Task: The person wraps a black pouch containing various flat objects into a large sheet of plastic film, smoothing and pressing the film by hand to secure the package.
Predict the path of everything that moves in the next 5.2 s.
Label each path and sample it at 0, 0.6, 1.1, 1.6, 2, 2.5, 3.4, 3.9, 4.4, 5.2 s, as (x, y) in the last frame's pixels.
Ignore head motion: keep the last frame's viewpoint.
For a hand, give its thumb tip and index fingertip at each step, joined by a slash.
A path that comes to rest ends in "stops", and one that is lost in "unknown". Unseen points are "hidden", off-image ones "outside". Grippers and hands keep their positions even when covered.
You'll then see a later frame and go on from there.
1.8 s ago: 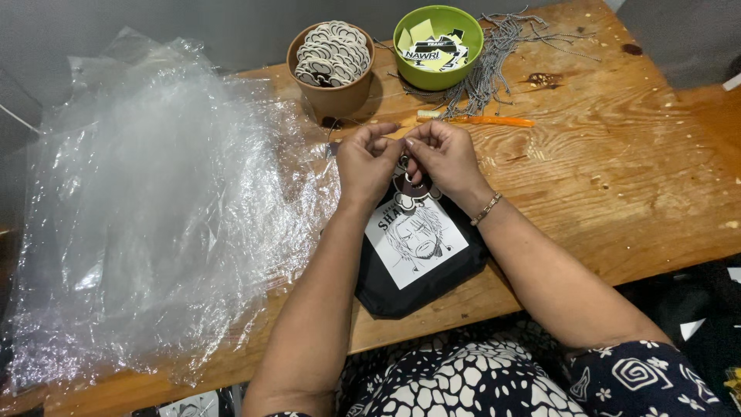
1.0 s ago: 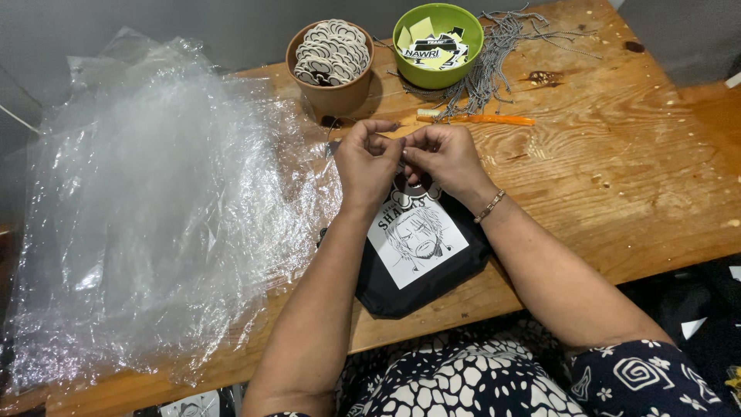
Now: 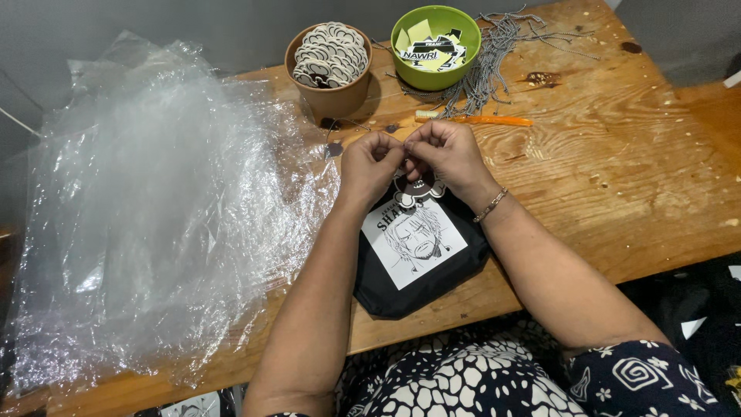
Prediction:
black pouch with white portrait print: (416, 243) (416, 243) (416, 243) (416, 243) (416, 243) (416, 243) (420, 238) (410, 216) stops
skull and crossbones tag: (417, 184) (411, 188) (413, 192) (406, 194) (408, 193) (414, 189) (430, 187) (417, 167) (437, 163) (437, 163)
left hand: (401, 155)/(405, 149) (412, 163)/(409, 162) (402, 162)/(404, 150) (406, 153)/(414, 148) (402, 151)/(406, 148) (401, 154)/(402, 158) (384, 193)/(379, 188) (384, 171)/(370, 164) (385, 164)/(373, 165) (396, 169)/(373, 159)
right hand: (406, 148)/(407, 146) (409, 151)/(410, 146) (414, 156)/(408, 154) (404, 155)/(399, 153) (406, 155)/(402, 154) (413, 167)/(414, 166) (416, 210)/(425, 180) (409, 191)/(416, 152) (388, 252)/(402, 194) (411, 205)/(412, 166)

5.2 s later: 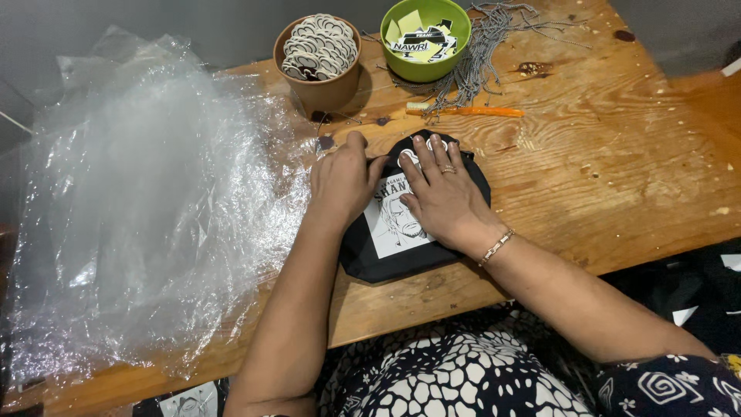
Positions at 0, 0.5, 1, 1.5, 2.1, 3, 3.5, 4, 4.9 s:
black pouch with white portrait print: (403, 208) (402, 207) (403, 206) (398, 197) (401, 193) (401, 194) (401, 193) (397, 191) (395, 187)
left hand: (385, 162)/(362, 152) (378, 159)/(364, 150) (407, 196)/(387, 155) (407, 189)/(386, 150) (405, 186)/(388, 145) (405, 187)/(394, 136) (404, 191)/(398, 150) (402, 180)/(384, 150) (402, 181)/(359, 150)
right hand: (401, 197)/(402, 158) (396, 198)/(409, 158) (420, 179)/(427, 174) (402, 213)/(404, 205) (414, 236)/(434, 185) (426, 170)/(433, 151) (428, 190)/(435, 167) (403, 263)/(408, 212) (391, 206)/(383, 167)

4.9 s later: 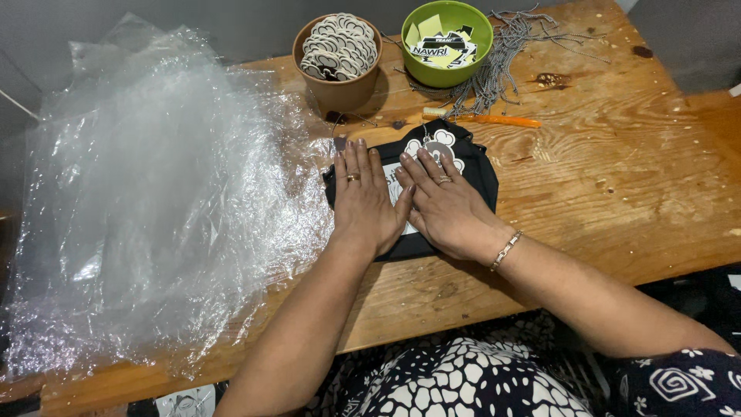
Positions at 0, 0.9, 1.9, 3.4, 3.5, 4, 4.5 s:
NAWRI sticker: (430, 50) (427, 50) (426, 42) (403, 199) (401, 204) (394, 223) (395, 224)
left hand: (417, 187)/(374, 153) (432, 205)/(392, 154) (433, 205)/(391, 155) (384, 189)/(388, 183) (383, 192)/(387, 186) (372, 217)/(379, 213) (381, 220)/(379, 217)
right hand: (404, 211)/(397, 171) (432, 64)/(440, 49) (445, 43)/(444, 46) (425, 195)/(419, 184) (425, 196)/(416, 190) (408, 215)/(405, 209) (410, 221)/(410, 215)

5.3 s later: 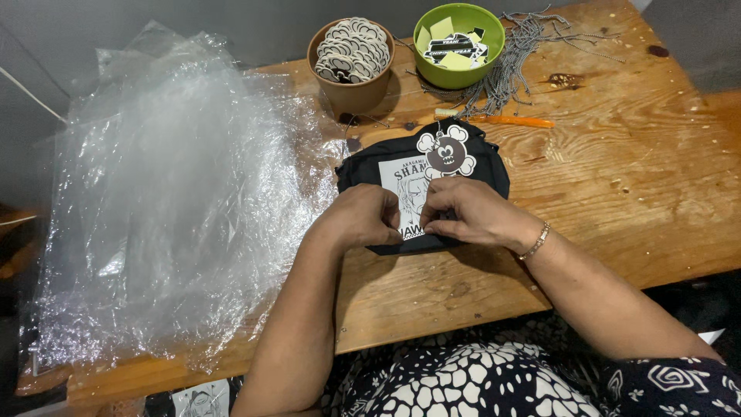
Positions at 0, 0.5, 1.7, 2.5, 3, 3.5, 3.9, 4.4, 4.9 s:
black pouch with white portrait print: (421, 189) (421, 189) (421, 189) (421, 189) (421, 189) (428, 192) (430, 195) (458, 213) (459, 215)
skull and crossbones tag: (446, 154) (446, 154) (446, 154) (446, 154) (446, 154) (446, 154) (473, 181) (505, 213) (508, 226)
NAWRI sticker: (415, 229) (415, 228) (433, 225) (435, 227) (433, 229) (433, 229) stops
left hand: (400, 238)/(394, 229) (404, 237)/(395, 225) (424, 232)/(404, 219) (421, 235)/(411, 225) (416, 238)/(408, 229) (414, 177)/(389, 160) (388, 166)/(377, 145) (355, 163)/(343, 152) (278, 159)/(234, 154)
right hand: (421, 230)/(427, 227) (423, 224)/(428, 221) (452, 231)/(459, 228) (446, 244)/(455, 228) (446, 243)/(455, 230) (443, 172)/(446, 159) (413, 164)/(406, 143) (474, 166)/(488, 162) (451, 172)/(457, 159)

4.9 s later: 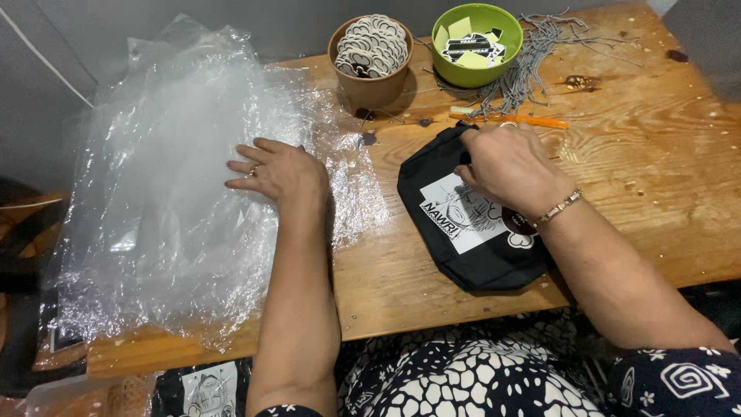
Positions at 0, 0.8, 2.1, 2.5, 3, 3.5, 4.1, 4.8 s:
black pouch with white portrait print: (471, 210) (471, 210) (489, 208) (489, 208) (489, 208) (482, 210) (476, 217) (502, 209)
skull and crossbones tag: (520, 221) (521, 236) (537, 210) (537, 210) (537, 210) (523, 221) (515, 231) (540, 233)
NAWRI sticker: (440, 219) (442, 220) (444, 214) (444, 214) (444, 214) (438, 217) (430, 223) (457, 206)
clear plastic bag: (232, 180) (239, 180) (357, 122) (334, 147) (344, 157) (341, 158) (336, 164) (336, 163)
left hand: (296, 151)/(253, 144) (292, 159)/(257, 142) (368, 228)/(362, 191) (438, 157)/(403, 166) (411, 165)/(405, 175) (404, 175)/(407, 166) (405, 172)/(407, 163) (431, 188)/(423, 167)
right hand: (465, 167)/(471, 155) (455, 184)/(461, 169) (466, 135)/(470, 137) (423, 202)/(422, 199) (420, 225)/(408, 189) (487, 194)/(510, 163) (479, 192)/(500, 175) (527, 180)/(537, 160)

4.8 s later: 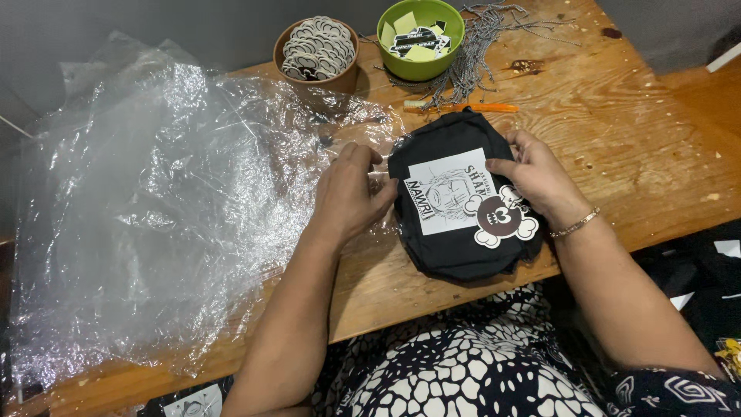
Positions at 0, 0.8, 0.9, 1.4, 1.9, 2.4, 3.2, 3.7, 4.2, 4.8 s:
black pouch with white portrait print: (462, 196) (484, 195) (489, 200) (456, 186) (433, 165) (414, 169) (398, 192) (383, 188) (366, 187) (358, 186)
skull and crossbones tag: (500, 215) (540, 211) (546, 215) (500, 205) (478, 187) (456, 192) (442, 215) (432, 222) (405, 218) (371, 213)
NAWRI sticker: (420, 198) (440, 201) (444, 207) (413, 191) (394, 174) (374, 156) (354, 186) (343, 188) (328, 184) (321, 181)
clear plastic bag: (289, 168) (276, 168) (276, 169) (288, 173) (294, 176) (302, 180) (312, 188) stops
left hand: (388, 183)/(379, 163) (357, 152)/(352, 133) (357, 155)/(356, 139) (395, 177)/(394, 163) (403, 187)/(400, 167) (418, 193)/(415, 170) (435, 184)/(421, 162) (446, 182)/(414, 156) (445, 183)/(415, 155) (430, 206)/(415, 147)
right hand: (484, 165)/(491, 145) (509, 157)/(510, 138) (512, 161)/(513, 140) (479, 152)/(482, 130) (463, 131)/(467, 114) (439, 134)/(444, 121) (444, 174)/(437, 154) (435, 187)/(435, 147) (424, 191)/(418, 153) (421, 184)/(413, 173)

